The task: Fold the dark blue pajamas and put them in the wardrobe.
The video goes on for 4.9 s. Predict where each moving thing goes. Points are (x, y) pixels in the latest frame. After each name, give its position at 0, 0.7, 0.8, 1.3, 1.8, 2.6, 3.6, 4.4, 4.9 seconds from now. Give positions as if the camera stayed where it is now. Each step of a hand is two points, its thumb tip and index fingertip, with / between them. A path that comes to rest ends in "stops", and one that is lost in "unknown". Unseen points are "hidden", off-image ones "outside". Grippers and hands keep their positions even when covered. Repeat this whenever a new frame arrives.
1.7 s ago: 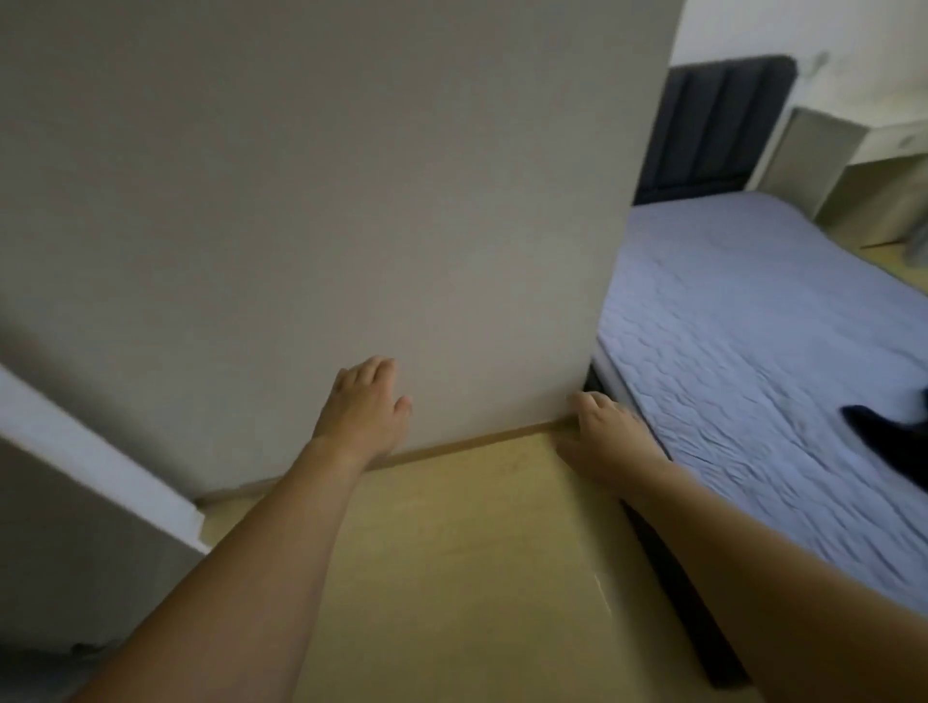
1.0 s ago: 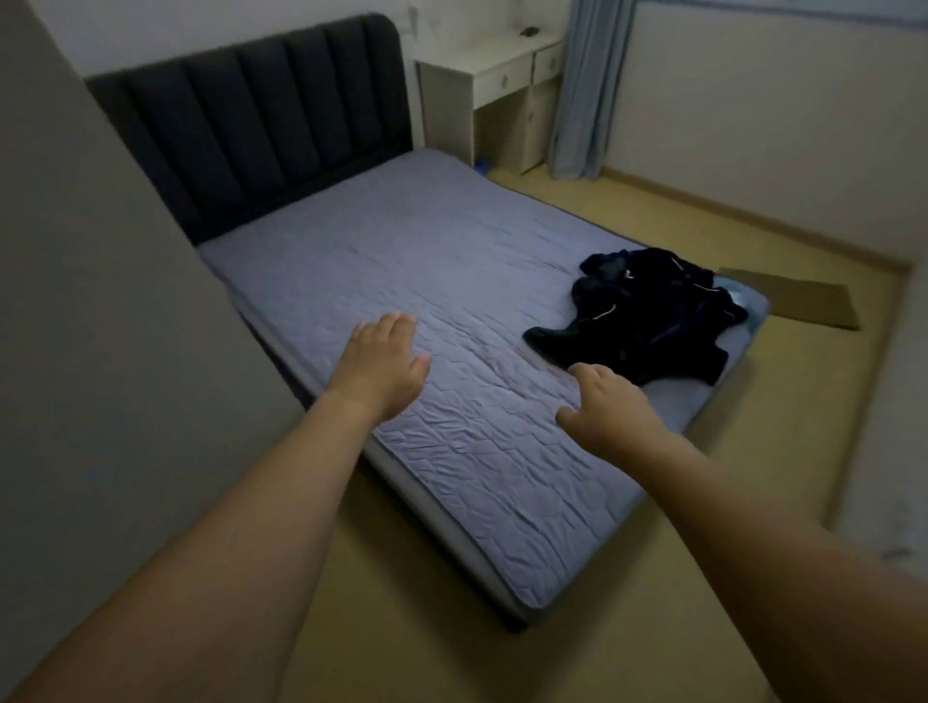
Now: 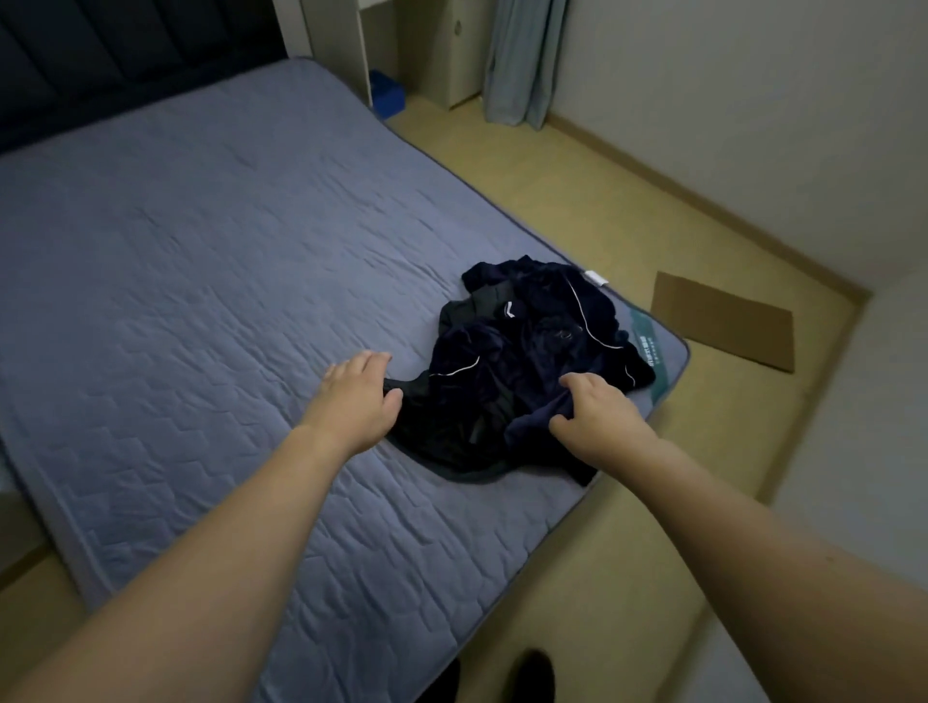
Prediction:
dark blue velvet pajama top: (536, 370) (552, 364) (554, 370) (553, 367) (540, 374) (421, 397) (366, 486) (336, 532) (302, 515)
left hand: (396, 386)/(384, 352) (538, 342)/(520, 339) (550, 349)/(532, 351) (484, 350)/(480, 349) (443, 360)/(446, 357) (143, 501)/(141, 509) (293, 550)/(291, 543) (289, 598)/(280, 596) (134, 585)/(128, 607)
right hand: (553, 413)/(561, 377) (572, 330)/(578, 315) (565, 333)/(573, 316) (555, 336)/(550, 331) (521, 363)/(513, 325) (282, 414)/(278, 409) (254, 533)/(240, 492) (203, 475)/(208, 487) (246, 359)/(239, 361)

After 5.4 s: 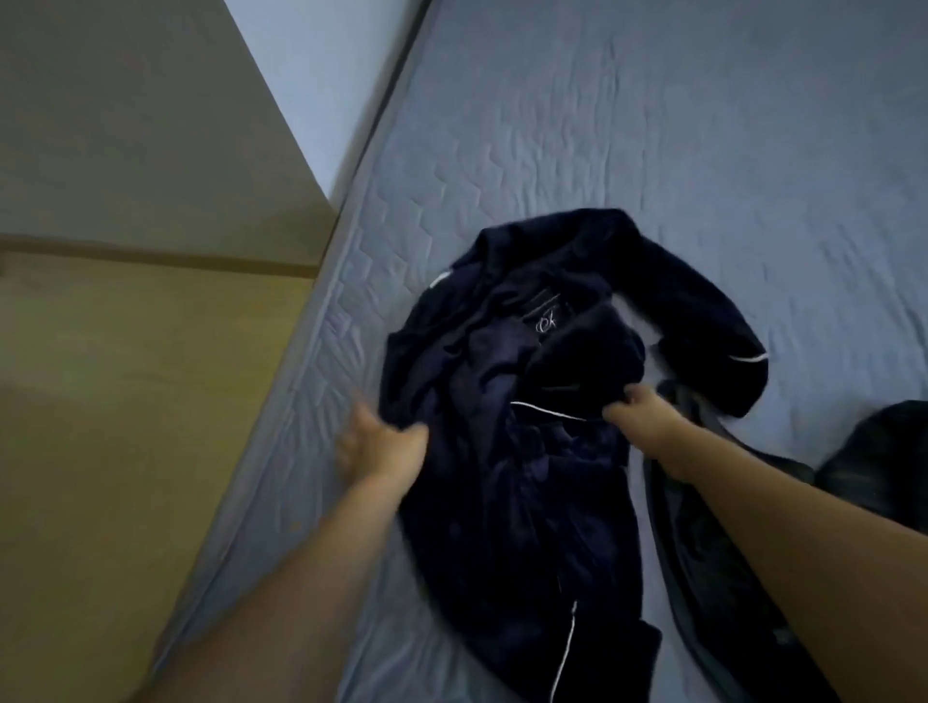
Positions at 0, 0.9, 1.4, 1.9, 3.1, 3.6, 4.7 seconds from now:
dark blue velvet pajama top: (522, 428) (520, 397) (527, 421) (563, 455) (472, 458) (454, 473) (478, 462)
left hand: (421, 431)/(358, 412) (547, 561)/(503, 588) (478, 612)/(438, 545) (484, 664)/(475, 657) (147, 568)/(133, 541) (181, 599)/(174, 665) (265, 401)/(241, 384)
right hand: (604, 412)/(613, 395) (675, 484)/(662, 484) (687, 517)/(685, 440) (885, 571)/(847, 555) (369, 425)/(401, 386) (299, 544)/(303, 495) (424, 362)/(435, 370)

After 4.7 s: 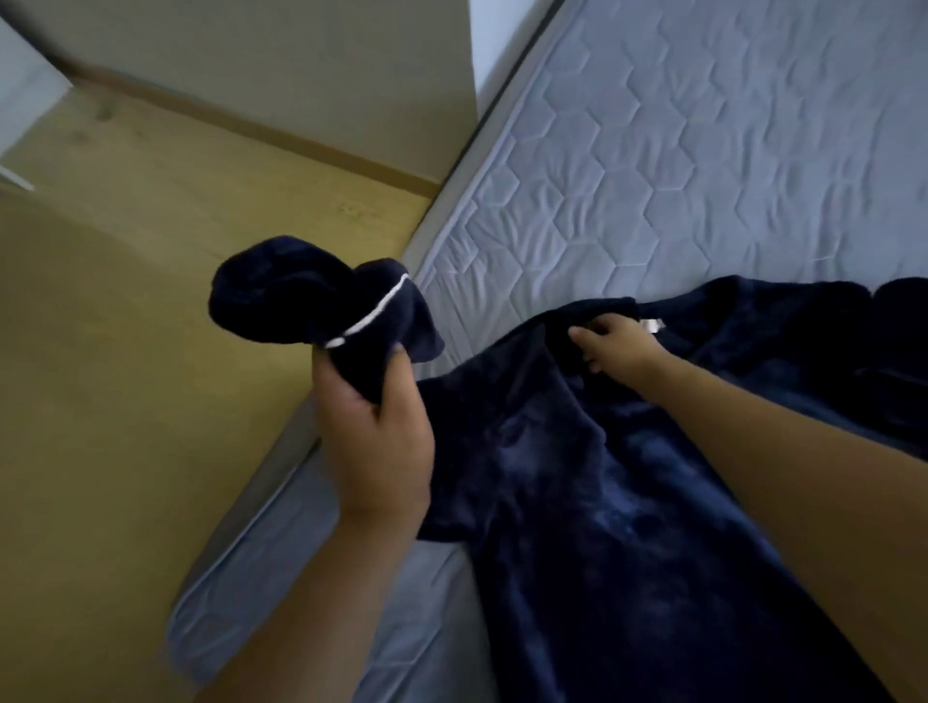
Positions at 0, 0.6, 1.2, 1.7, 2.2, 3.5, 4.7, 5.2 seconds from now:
dark blue velvet pajama top: (652, 507) (727, 531) (725, 506) (724, 488) (806, 486) (713, 538) (703, 514) (699, 492)
left hand: (391, 340)/(361, 304) (621, 403)/(595, 356) (825, 452)/(770, 389) (832, 446)/(767, 390) (829, 443)/(759, 388) (568, 414)/(521, 423) (617, 365)/(576, 366) (594, 329)/(552, 348)
right hand: (569, 332)/(578, 346) (820, 407)/(814, 400) unknown

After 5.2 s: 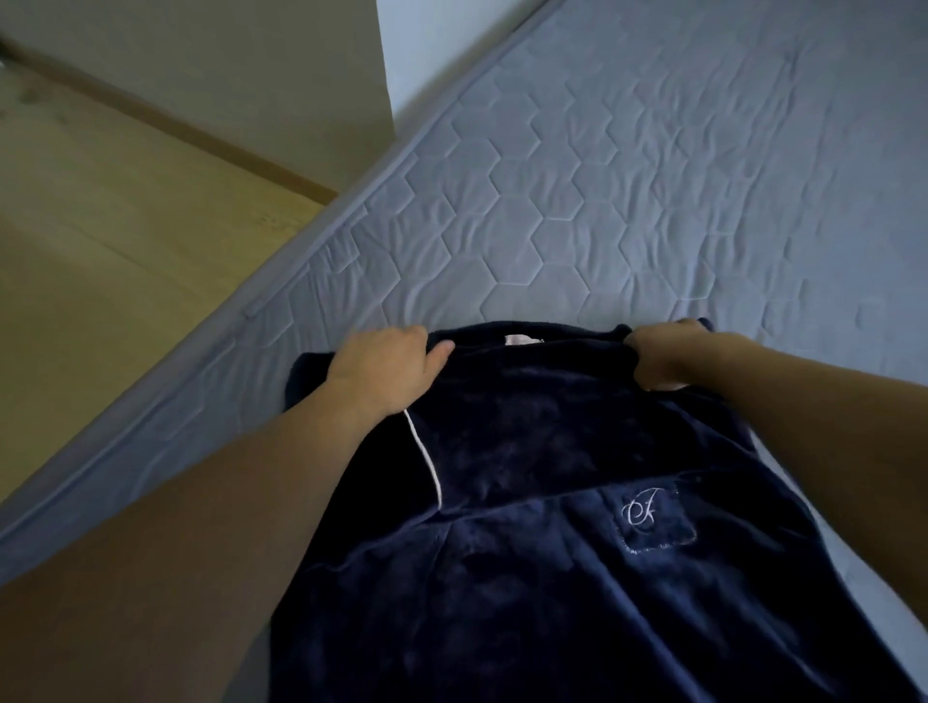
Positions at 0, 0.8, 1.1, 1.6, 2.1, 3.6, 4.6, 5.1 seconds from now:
dark blue velvet pajama top: (551, 529) (516, 506) (533, 516) (522, 495) (535, 513) (516, 469) (576, 616) (600, 677)
left hand: (450, 337)/(409, 355) (429, 418)/(440, 365) (455, 502)/(470, 424) (396, 307)/(408, 302) (462, 372)/(445, 393) (487, 396)/(496, 340) outside outside
right hand: (642, 370)/(629, 358) (609, 394)/(583, 354) (661, 481)/(622, 428) (589, 307)/(583, 286) (574, 366)/(596, 347) (612, 321)/(633, 293) (815, 676)/(869, 614) outside

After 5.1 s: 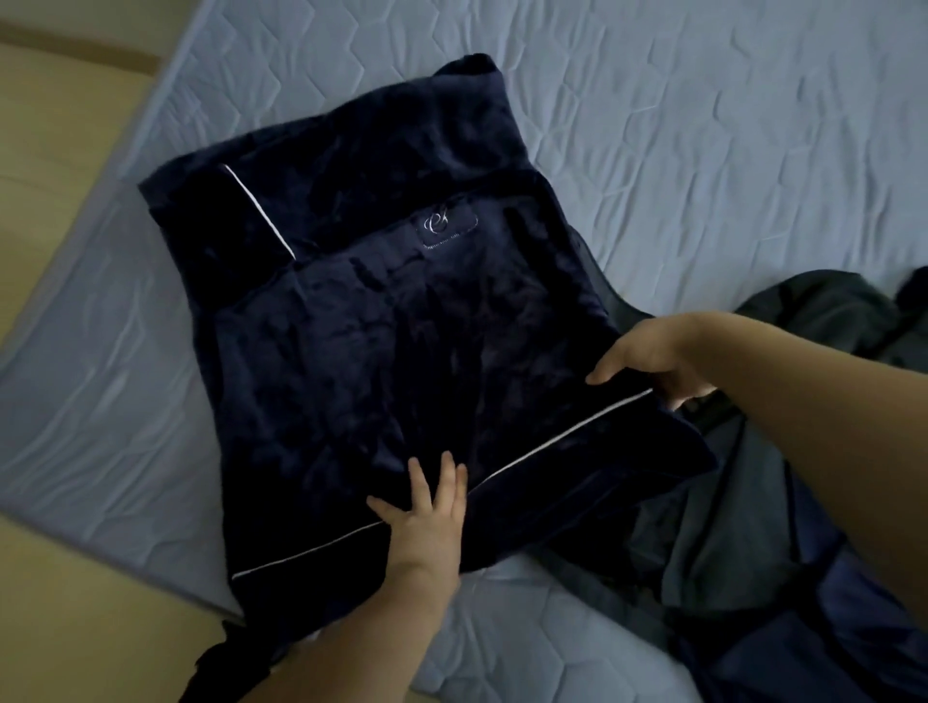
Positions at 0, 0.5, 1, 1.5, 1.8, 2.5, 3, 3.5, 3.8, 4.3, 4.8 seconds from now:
dark blue velvet pajama top: (413, 341) (348, 311) (297, 228) (309, 185) (332, 218) (308, 200) (323, 205) (335, 202) (338, 197) (304, 198) (106, 247)
left hand: (449, 549)/(451, 459) (352, 400)/(359, 373) (394, 390)/(371, 310) (135, 149)/(147, 170) (283, 239)/(273, 165) (94, 125)/(55, 123) (152, 183)/(152, 214) (161, 321)/(160, 319) (159, 213)/(174, 229) (146, 214)/(162, 212) outside
right hand: (587, 388)/(599, 382) (580, 197)/(532, 206) (448, 15)/(425, 19) (484, 19)/(466, 45) (463, 113)/(493, 77) (391, 74)/(458, 90) (401, 128)/(451, 112) (337, 270)/(401, 277) (293, 288)/(334, 317) (183, 319)/(195, 328) (16, 411)/outside

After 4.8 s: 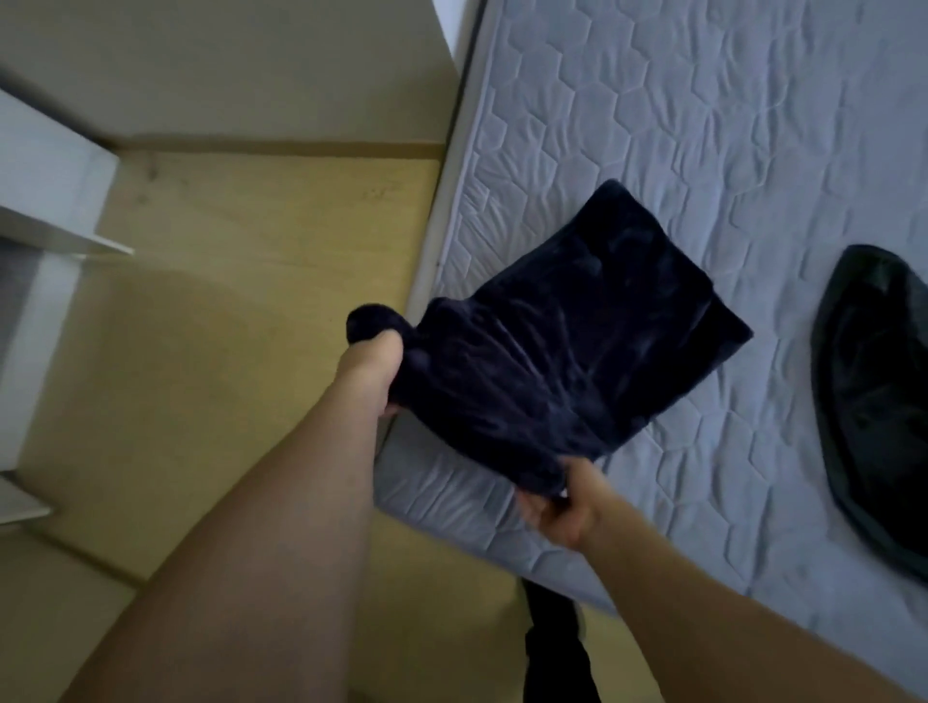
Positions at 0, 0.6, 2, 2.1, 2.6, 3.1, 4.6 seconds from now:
dark blue velvet pajama top: (558, 341) (640, 313) (644, 323) (654, 315) (627, 317) (632, 324) hidden
left hand: (403, 349)/(395, 353) (645, 230)/(623, 204) (664, 191)/(627, 173) (700, 209)/(679, 165) (659, 239)/(659, 207) (637, 229)/(604, 252) unknown
right hand: (527, 465)/(520, 465) (701, 308)/(690, 330) (759, 308)/(775, 349) (750, 296)/(772, 339) (741, 299)/(745, 331) (736, 305)/(738, 340) unknown

